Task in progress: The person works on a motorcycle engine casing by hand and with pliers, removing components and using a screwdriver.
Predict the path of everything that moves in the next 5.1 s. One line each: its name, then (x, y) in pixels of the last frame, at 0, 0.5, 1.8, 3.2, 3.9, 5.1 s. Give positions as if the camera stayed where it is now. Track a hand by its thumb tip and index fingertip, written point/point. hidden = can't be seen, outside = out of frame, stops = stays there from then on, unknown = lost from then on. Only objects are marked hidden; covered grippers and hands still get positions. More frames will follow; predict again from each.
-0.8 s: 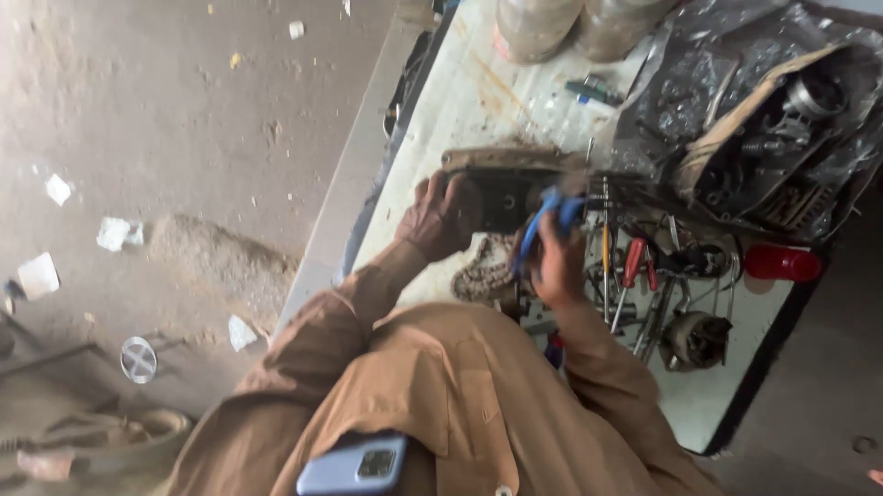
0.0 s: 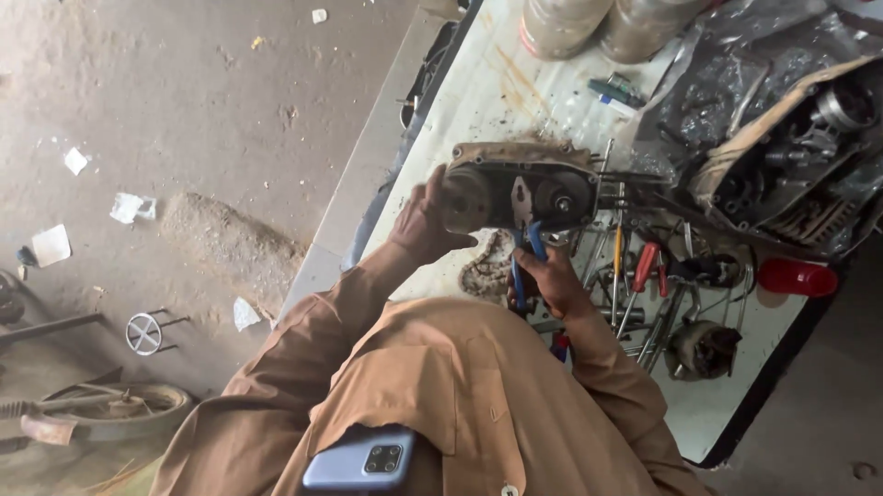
blue-handled pliers: (524, 230) (551, 218) (532, 244) (532, 261) (532, 261) hidden
motorcycle engine casing with round rotor: (521, 190) (514, 192) (501, 194) (489, 182) (518, 194) (507, 172)
left hand: (473, 244)/(444, 161) (465, 233)/(462, 172) (464, 233)/(445, 180) (430, 222)/(417, 222) (466, 225)/(444, 198) (449, 176)/(463, 163)
right hand: (518, 252)/(516, 257) (532, 226)/(523, 227) (525, 270)/(530, 281) (608, 236)/(605, 242) (863, 155)/(877, 154) (438, 207)/(476, 154)

